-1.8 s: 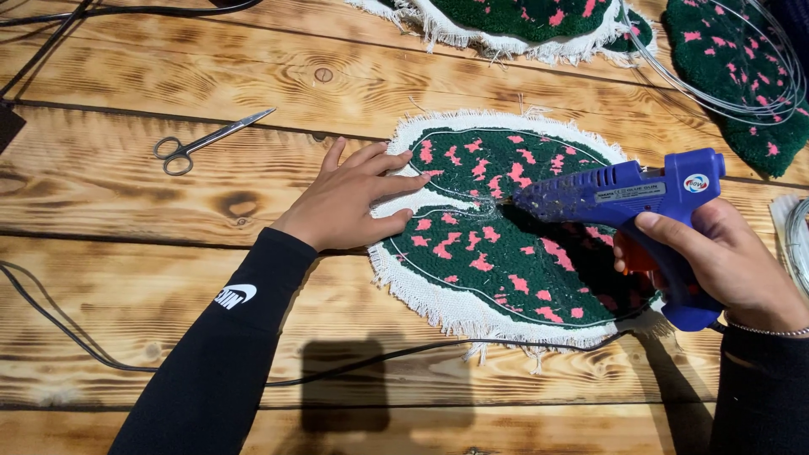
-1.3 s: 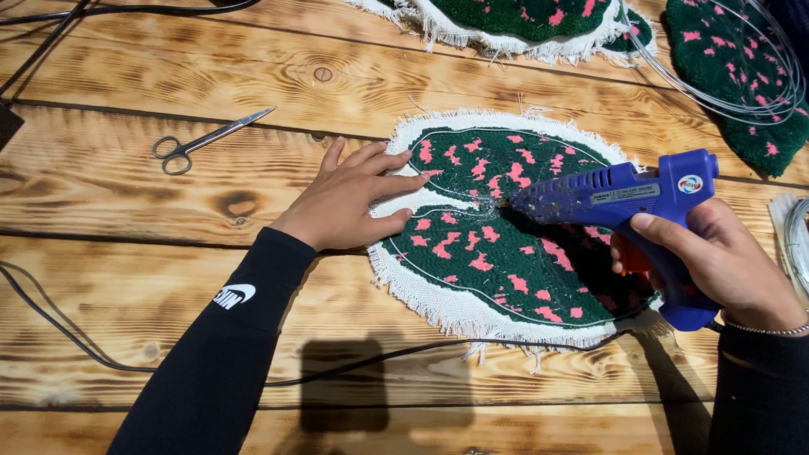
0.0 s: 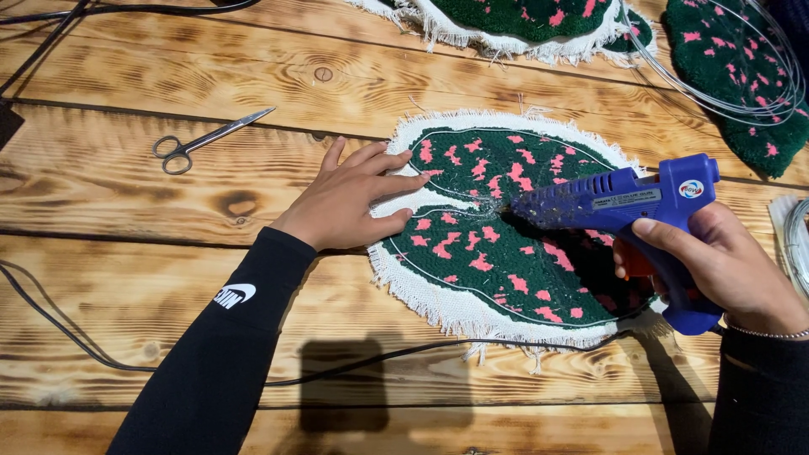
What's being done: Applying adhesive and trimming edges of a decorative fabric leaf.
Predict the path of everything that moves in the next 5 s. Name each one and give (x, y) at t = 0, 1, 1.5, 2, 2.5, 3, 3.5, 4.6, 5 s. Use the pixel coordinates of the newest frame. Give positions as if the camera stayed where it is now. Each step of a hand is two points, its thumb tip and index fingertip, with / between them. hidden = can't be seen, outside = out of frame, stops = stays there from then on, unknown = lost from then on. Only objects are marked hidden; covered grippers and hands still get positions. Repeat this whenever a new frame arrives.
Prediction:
blue hot glue gun: (628, 207) (628, 209) (628, 211) (628, 211) (630, 214) (626, 217) (631, 219) (673, 197) (635, 216)
right hand: (642, 227)/(624, 227) (641, 229)/(621, 222) (641, 228)/(622, 222) (641, 229)/(623, 225) (645, 233)/(622, 223) (640, 235)/(619, 224) (644, 239)/(625, 235) (686, 213)/(646, 205) (645, 239)/(621, 233)

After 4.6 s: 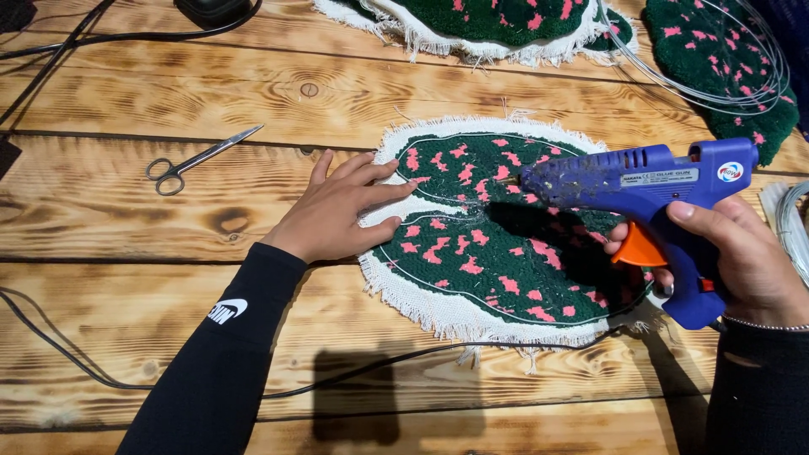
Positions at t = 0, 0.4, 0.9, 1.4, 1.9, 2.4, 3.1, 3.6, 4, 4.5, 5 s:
blue hot glue gun: (657, 190) (623, 210) (618, 216) (642, 201) (703, 173) (624, 206) (628, 205) (621, 206) (618, 208) (617, 214) (617, 221)
right hand: (671, 205)/(632, 198) (633, 232)/(610, 227) (629, 239)/(609, 233) (653, 223)/(632, 213) (732, 196)/(670, 191) (636, 225)/(611, 220) (640, 224)/(613, 216) (633, 224)/(605, 223) (629, 227)/(601, 228) (628, 235)/(606, 235) (628, 246)/(614, 240)

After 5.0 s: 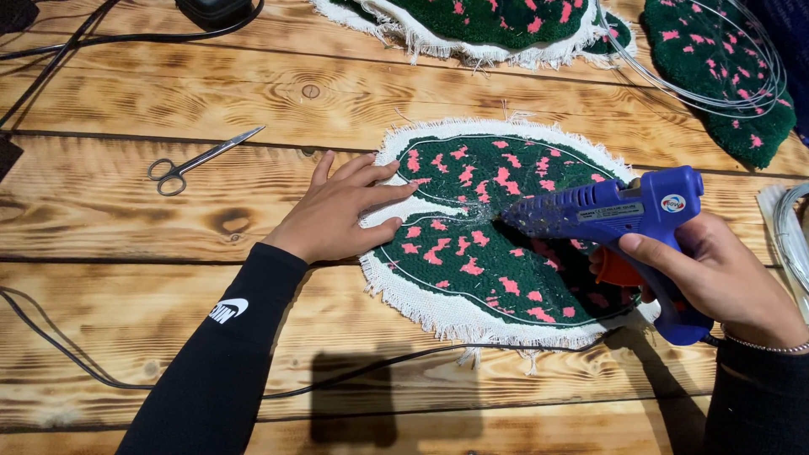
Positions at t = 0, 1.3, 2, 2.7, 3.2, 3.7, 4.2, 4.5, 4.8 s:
blue hot glue gun: (616, 220) (672, 174) (633, 185) (606, 195) stops
left hand: (398, 227)/(413, 191) (399, 224)/(413, 182) (406, 216)/(419, 180) (409, 211)/(423, 179) stops
right hand: (627, 244)/(612, 239) (708, 189)/(641, 192) (665, 195)/(608, 207) (639, 203)/(594, 217) (633, 208)/(590, 221) (640, 203)/(596, 221) (638, 202)/(593, 214) stops

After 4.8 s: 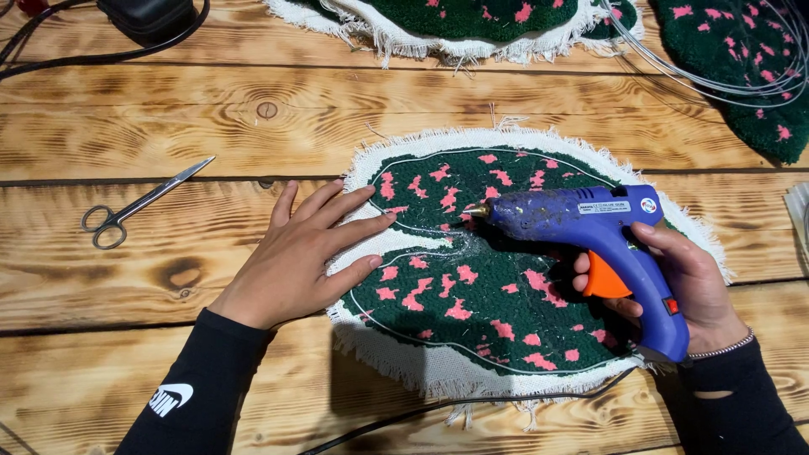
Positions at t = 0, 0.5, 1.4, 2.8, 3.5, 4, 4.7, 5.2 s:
blue hot glue gun: (594, 224) (592, 223) (592, 220) (558, 227) (584, 277) stops
right hand: (640, 224)/(585, 239) (644, 218)/(583, 232) (635, 214)/(578, 232) (564, 196)/(570, 188) (429, 236)/(426, 226) (423, 213)/(425, 199) (428, 225)/(425, 212) (427, 228)/(427, 216)

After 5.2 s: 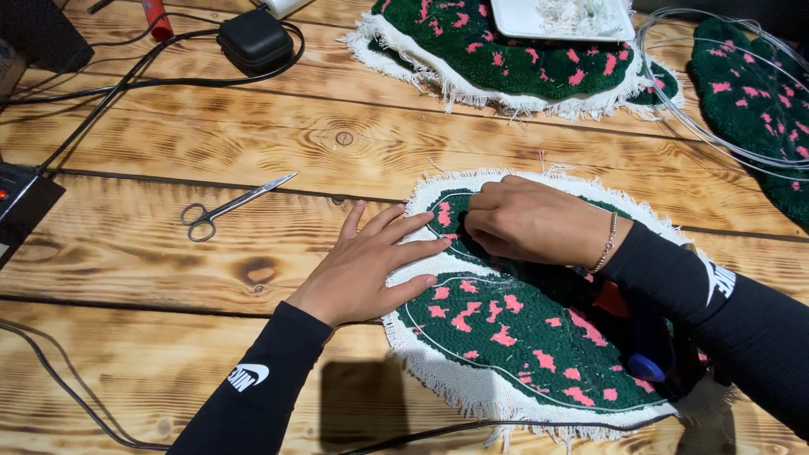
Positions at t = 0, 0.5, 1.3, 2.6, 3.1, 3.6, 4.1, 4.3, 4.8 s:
white foam tray of scraps: (561, 15) (561, 15) (543, 7) (326, 87) (303, 97) (308, 102) stops
right hand: (481, 248)/(482, 237) (505, 204)/(512, 205) outside (354, 133)/(345, 123) (338, 155)/(333, 146) (334, 106)/(328, 110) (493, 73)/(491, 72) (536, 123)/(533, 121) (428, 130)/(425, 120)

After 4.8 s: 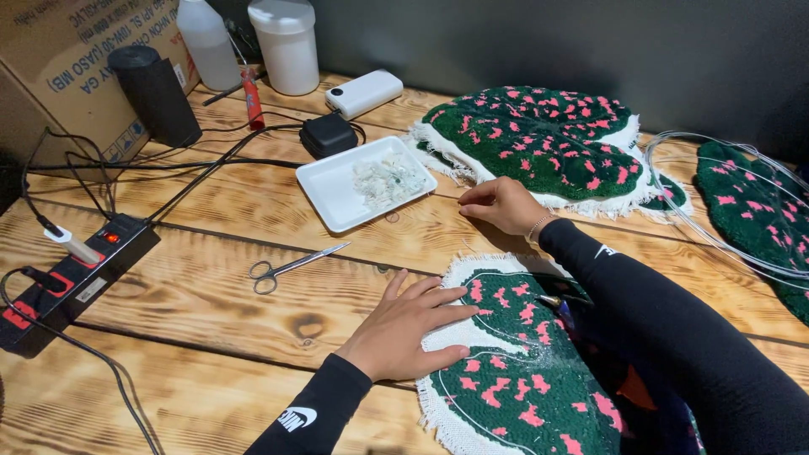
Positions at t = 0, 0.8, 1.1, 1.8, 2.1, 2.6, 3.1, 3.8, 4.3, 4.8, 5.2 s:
blue hot glue gun: (626, 354) (626, 354) (626, 354) (626, 354) (626, 354) (674, 397) (694, 391) (709, 388) (687, 386) (683, 384) (693, 389)
small metal scissors: (293, 264) (293, 264) (294, 262) (417, 234) (547, 380) (567, 427) stops
white foam tray of scraps: (367, 182) (367, 182) (367, 182) (367, 182) (367, 182) (367, 182) (368, 188) (374, 205) stops
left hand: (465, 356)/(475, 314) (465, 355)/(477, 313) (462, 354)/(452, 323) (457, 357)/(461, 317) (458, 360)/(467, 314) (456, 341)/(458, 294) (357, 232)/(351, 207) (455, 316)/(452, 288) (471, 347)/(475, 333) (474, 352)/(496, 331) (472, 362)/(507, 338)
right hand: (463, 211)/(462, 203) (390, 182)/(389, 178) (341, 255)/(338, 244) (422, 242)/(427, 237) (560, 387)/(544, 370) (653, 413)/(676, 376) (659, 414)/(684, 356) (727, 437)/(715, 381) (715, 444)/(689, 399) (706, 444)/(680, 403) (703, 441)/(674, 400)

